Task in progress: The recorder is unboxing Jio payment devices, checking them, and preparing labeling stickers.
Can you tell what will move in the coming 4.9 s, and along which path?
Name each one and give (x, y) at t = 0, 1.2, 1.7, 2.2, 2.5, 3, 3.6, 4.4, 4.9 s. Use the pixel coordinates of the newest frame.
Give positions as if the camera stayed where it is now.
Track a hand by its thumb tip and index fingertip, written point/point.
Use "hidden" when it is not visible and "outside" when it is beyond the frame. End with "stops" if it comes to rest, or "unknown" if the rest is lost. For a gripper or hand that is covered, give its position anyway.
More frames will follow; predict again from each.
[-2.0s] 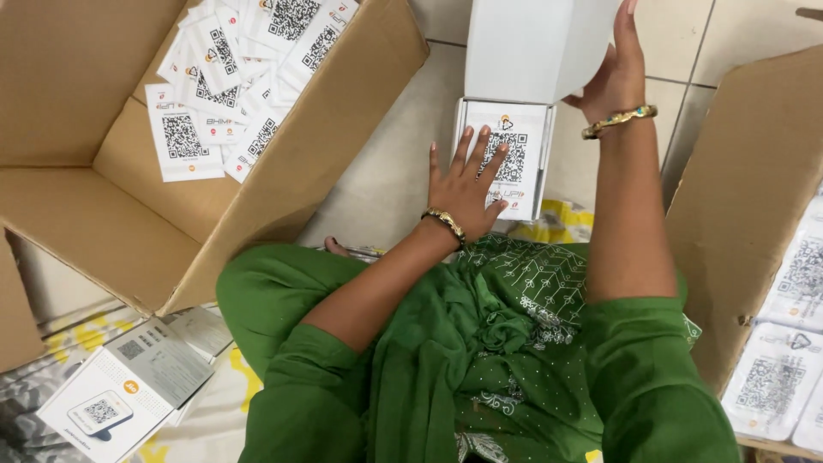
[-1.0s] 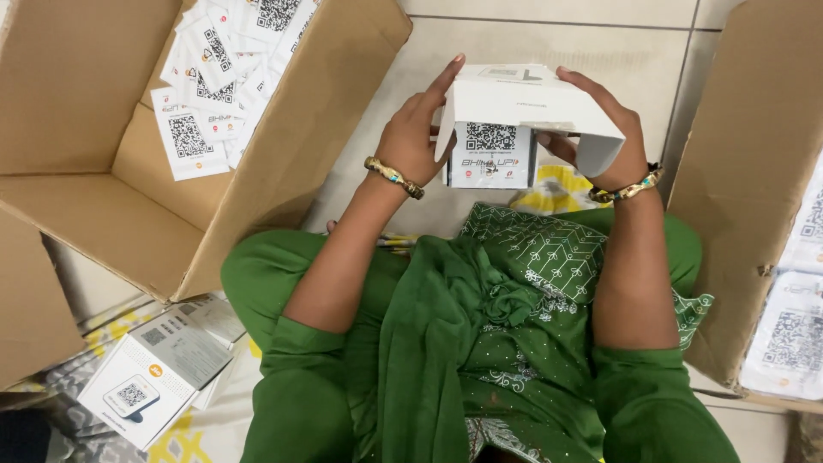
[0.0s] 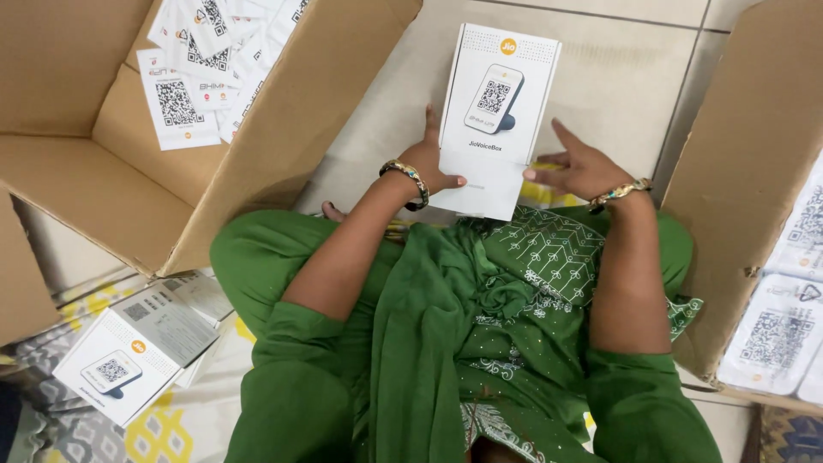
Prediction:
white Jio product box: (129, 356) (129, 356) (129, 356) (129, 356) (129, 356) (191, 338) (106, 342) (579, 93) (566, 93)
left hand: (461, 182)/(424, 109) (456, 160)/(470, 127) (458, 164)/(472, 139) outside (297, 177)/(284, 149) (192, 372)/(175, 392) (170, 367)/(118, 363) (540, 141)/(524, 155) (534, 159)/(510, 156)
right hand: (526, 177)/(555, 127) (516, 173)/(520, 130) (514, 176)/(514, 147) outside (503, 93)/(507, 72) (236, 323)/(208, 294) (246, 316)/(205, 257) (625, 76)/(629, 64) (612, 67)/(609, 58)

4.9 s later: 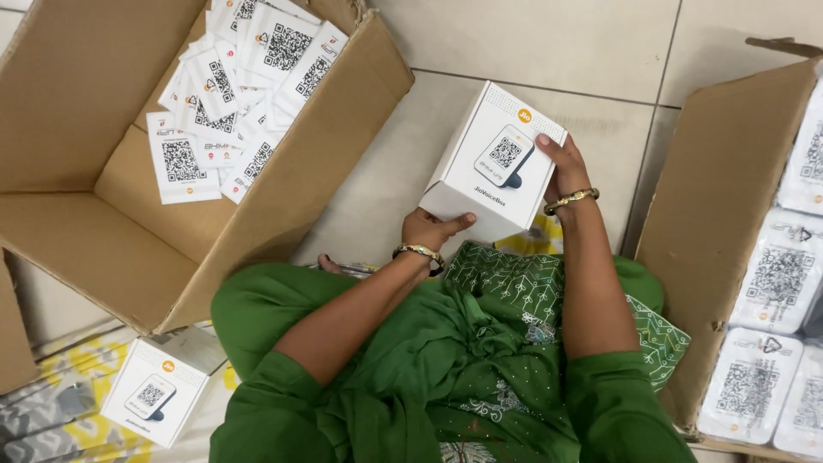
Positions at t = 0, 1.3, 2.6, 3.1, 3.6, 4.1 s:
white Jio product box: (496, 161) (494, 151) (482, 150) (470, 127) stops
plastic-wrapped payment device: hidden hidden outside outside outside (623, 305)
left hand: (473, 218)/(454, 212) (479, 228)/(470, 203) (524, 218)/(520, 202) outside outside (539, 294)/(543, 155)
right hand: (540, 137)/(541, 126) (666, 88)/(679, 61) (770, 264)/(798, 249) outside outside (671, 300)/(706, 256)

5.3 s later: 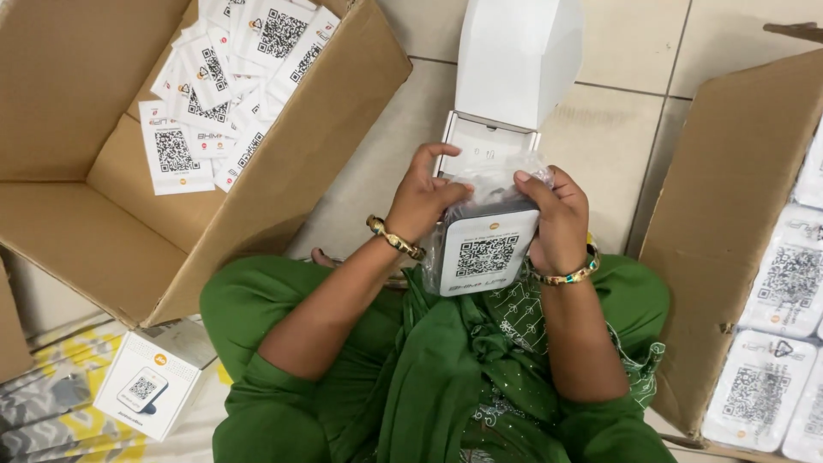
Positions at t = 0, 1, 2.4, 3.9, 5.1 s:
white Jio product box: (495, 129) (495, 129) (495, 129) (495, 129) (521, 144)
plastic-wrapped payment device: (486, 242) (485, 176) (415, 168) hidden hidden
QR code sticker: (175, 150) (175, 150) (149, 160) (497, 163) (505, 169)
left hand: (464, 185)/(452, 159) (465, 168)/(437, 136) (138, 130)/(96, 109) (477, 203)/(464, 147) (480, 205)/(473, 147)
right hand: (523, 177)/(529, 184) (517, 167)/(517, 189) (180, 96)/(172, 69) (522, 173)/(546, 147) (647, 96)/(599, 67)

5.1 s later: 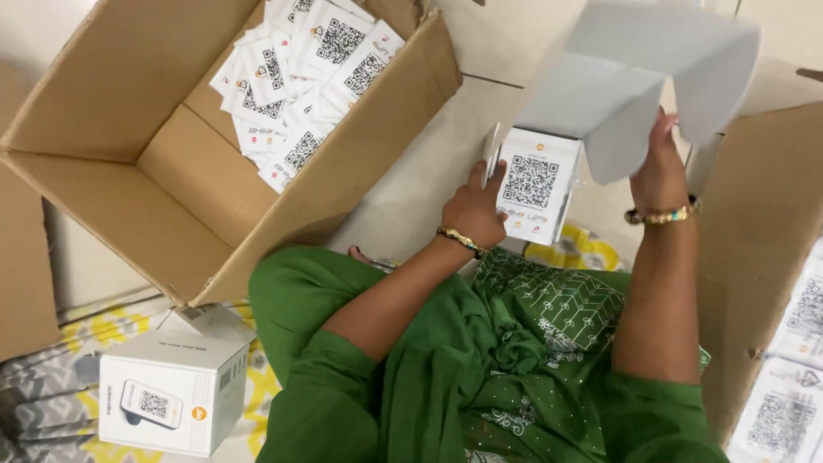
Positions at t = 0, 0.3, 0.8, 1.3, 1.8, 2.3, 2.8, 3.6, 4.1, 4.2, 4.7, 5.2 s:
white Jio product box: (547, 161) (543, 169) (553, 175) (538, 190) (529, 171) (525, 166) (529, 138) (525, 147) outside hidden hidden hidden
white Jio product box: (171, 390) (171, 390) (171, 390) (171, 390) (171, 390) (171, 390) (171, 390) (171, 390) (171, 390) (171, 390) (171, 390) (204, 373)
left hand: (502, 218)/(498, 162) (492, 195)/(468, 185) (507, 177)/(516, 105) (463, 180)/(505, 154) (471, 192)/(469, 144) (480, 214)/(471, 184) (479, 175)/(496, 145) (475, 190)/(491, 167) outside outside (241, 336)/(233, 323) (206, 423)/(233, 417)
right hand: (676, 119)/(625, 93) (605, 162)/(608, 135) (607, 177)/(618, 146) (575, 239)/(593, 189) (564, 208)/(568, 171) (527, 235)/(539, 207) (530, 195)/(541, 148) (537, 200)/(536, 173) outside outside (353, 210)/(348, 189) (216, 398)/(206, 364)

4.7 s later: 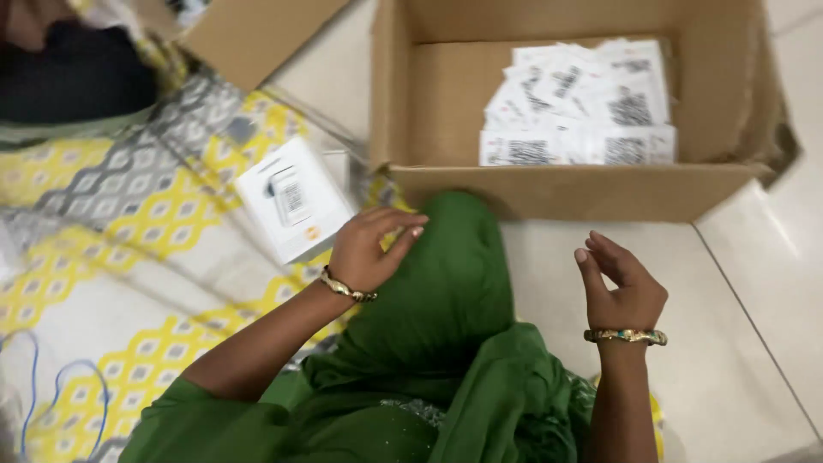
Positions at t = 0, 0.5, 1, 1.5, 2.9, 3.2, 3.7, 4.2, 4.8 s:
white Jio product box: (293, 199) (302, 209) (398, 210) (759, 358) (727, 369) (706, 353) (708, 348) (689, 346) (723, 356)
left hand: (422, 240)/(426, 226) (264, 241)/(269, 252) (311, 220)/(328, 179) (777, 325)/(775, 240) (661, 321)/(688, 303) (659, 318)/(688, 300) (625, 324)/(699, 303) (608, 328)/(683, 309) (655, 343)/(695, 332)
right hand: (583, 253)/(594, 236) (312, 242)/(324, 211) (476, 258)/(527, 192) (776, 421)/(771, 401) outside (722, 368)/(757, 359) (648, 368)/(675, 350) (646, 347)/(685, 327) (674, 400)/(711, 386)

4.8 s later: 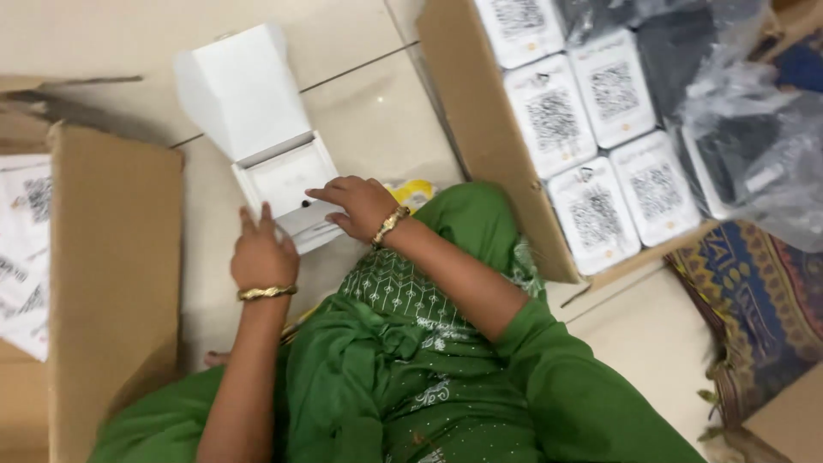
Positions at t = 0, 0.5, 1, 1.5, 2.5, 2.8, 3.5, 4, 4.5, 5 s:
white Jio product box: (283, 180) (264, 187) stops
plastic-wrapped payment device: (739, 154) (739, 154) (748, 148) (701, 162) (292, 297) (290, 291) (286, 216) (272, 206) (248, 260) (248, 260)
QR code sticker: (48, 223) (48, 223) (48, 223) (48, 223) (48, 223) (48, 223) (48, 223) (48, 223) (48, 223) (4, 224)
left hand: (282, 238)/(264, 203) (558, 174)/(568, 148) (601, 210)/(622, 179) (610, 202)/(625, 172) (280, 252)/(287, 230) (253, 253)/(277, 248) (293, 227)/(249, 212) (304, 241)/(265, 213) (176, 237)/(187, 237) (12, 253)/outside
right hand: (336, 220)/(313, 193) (801, 207)/outside (781, 178)/(780, 176) (770, 225)/(798, 163) (347, 311)/(313, 241) (320, 226)/(317, 215) (312, 186)/(314, 156) (305, 229)/(294, 186) (207, 217)/(191, 189) (24, 225)/(17, 200)

